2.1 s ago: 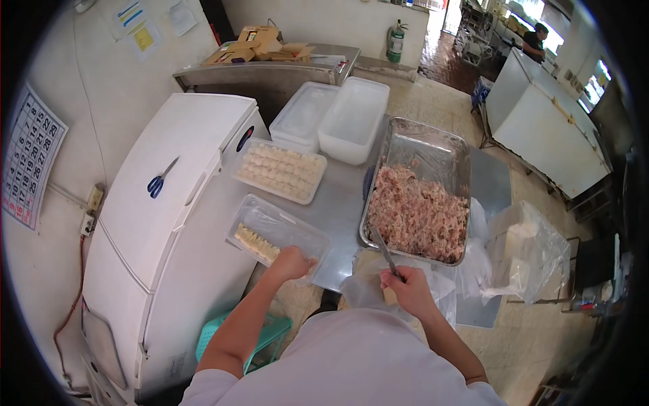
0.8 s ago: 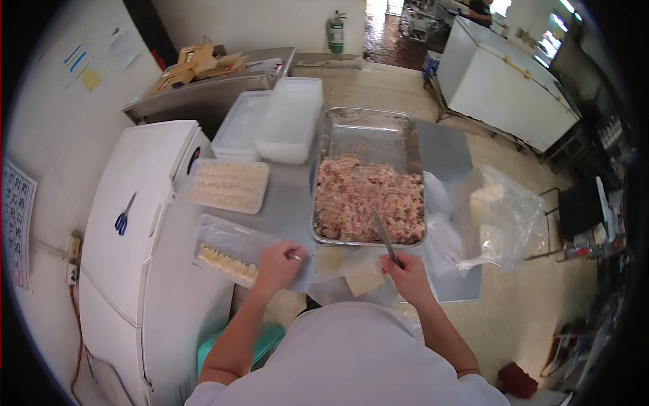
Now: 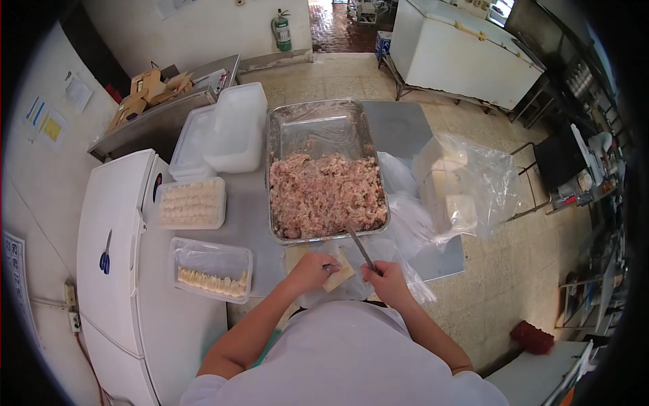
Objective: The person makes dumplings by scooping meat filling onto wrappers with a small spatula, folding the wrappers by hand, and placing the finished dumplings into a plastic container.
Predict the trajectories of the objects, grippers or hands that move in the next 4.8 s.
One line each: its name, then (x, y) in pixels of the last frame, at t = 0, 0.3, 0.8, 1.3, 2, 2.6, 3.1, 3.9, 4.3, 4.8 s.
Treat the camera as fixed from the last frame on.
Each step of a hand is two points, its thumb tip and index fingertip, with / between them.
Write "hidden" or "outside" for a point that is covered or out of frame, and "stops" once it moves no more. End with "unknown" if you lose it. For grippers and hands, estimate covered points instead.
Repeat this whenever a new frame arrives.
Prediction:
small metal spatula: (363, 251) (349, 250) (356, 230) (343, 230) (337, 228) (332, 233) (313, 237) (308, 233) (302, 240) (304, 243)
pale yellow dumpling wrapper: (338, 272) (336, 274) (286, 259) (282, 268) (283, 246) (279, 253) (296, 237) (288, 227) stops
left hand: (335, 270)/(338, 266) (332, 264)/(335, 263) (268, 252)/(280, 248) (267, 258)/(286, 252) (261, 234)/(278, 228) (257, 244)/(273, 236) (270, 229)/(286, 221) (262, 222)/(280, 212) (262, 219)/(279, 212) (280, 241)/(281, 235)
right hand: (363, 271)/(363, 274) (352, 271)/(350, 279) (382, 241)/(372, 233) (364, 233)/(361, 232) (355, 232)/(348, 229) (357, 235)/(351, 235) (337, 247)/(327, 238) (340, 251)/(324, 240) (327, 251)/(312, 241) (320, 260)/(312, 248)

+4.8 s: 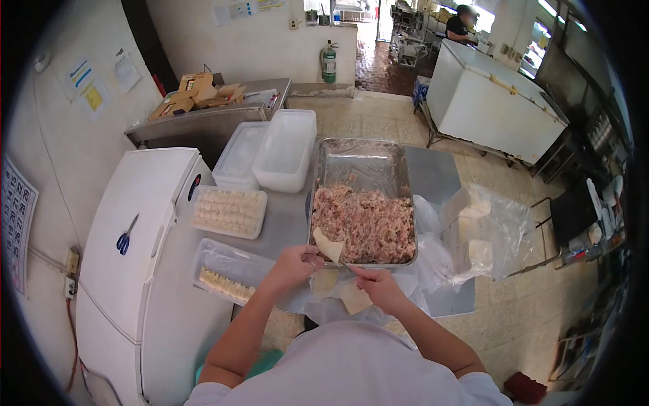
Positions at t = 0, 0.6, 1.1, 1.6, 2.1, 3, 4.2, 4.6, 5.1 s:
small metal spatula: (343, 265) (356, 266) (345, 272) (336, 259) (328, 267) (355, 257) (374, 274) (381, 270) (389, 274)
pale yellow dumpling wrapper: (328, 247) (318, 267) (323, 282) (231, 266) (254, 282) hidden (264, 285) stops
left hand: (322, 259)/(323, 254) (340, 278)/(330, 268) (340, 285)/(336, 280) (242, 256)/(246, 267) (262, 288)/(257, 286) (272, 275)/(269, 273) (336, 283)/(339, 282) (364, 299)/(358, 293) (361, 293)/(360, 291)
right hand: (355, 281)/(349, 270) (372, 281)/(370, 269) (338, 276)/(335, 271) (336, 281)/(336, 280) (330, 286)/(330, 285) (358, 280)/(358, 280) (378, 293)/(377, 294) (384, 286)/(383, 282) (389, 288)/(386, 291)

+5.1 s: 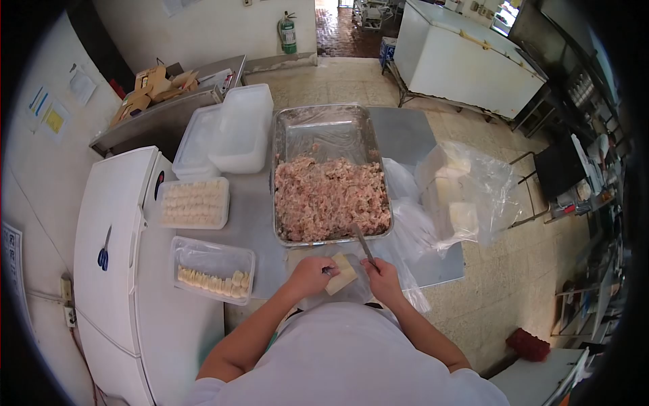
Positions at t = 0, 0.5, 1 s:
small metal spatula: (365, 248) (348, 253) (371, 215)
pale yellow dumpling wrapper: (341, 274) (320, 265) (290, 268)
left hand: (336, 272)/(335, 269) (307, 261)/(312, 257) (285, 263)/(292, 259)
right hand: (366, 263)/(364, 266) (353, 273)/(353, 275) (398, 225)/(391, 220)

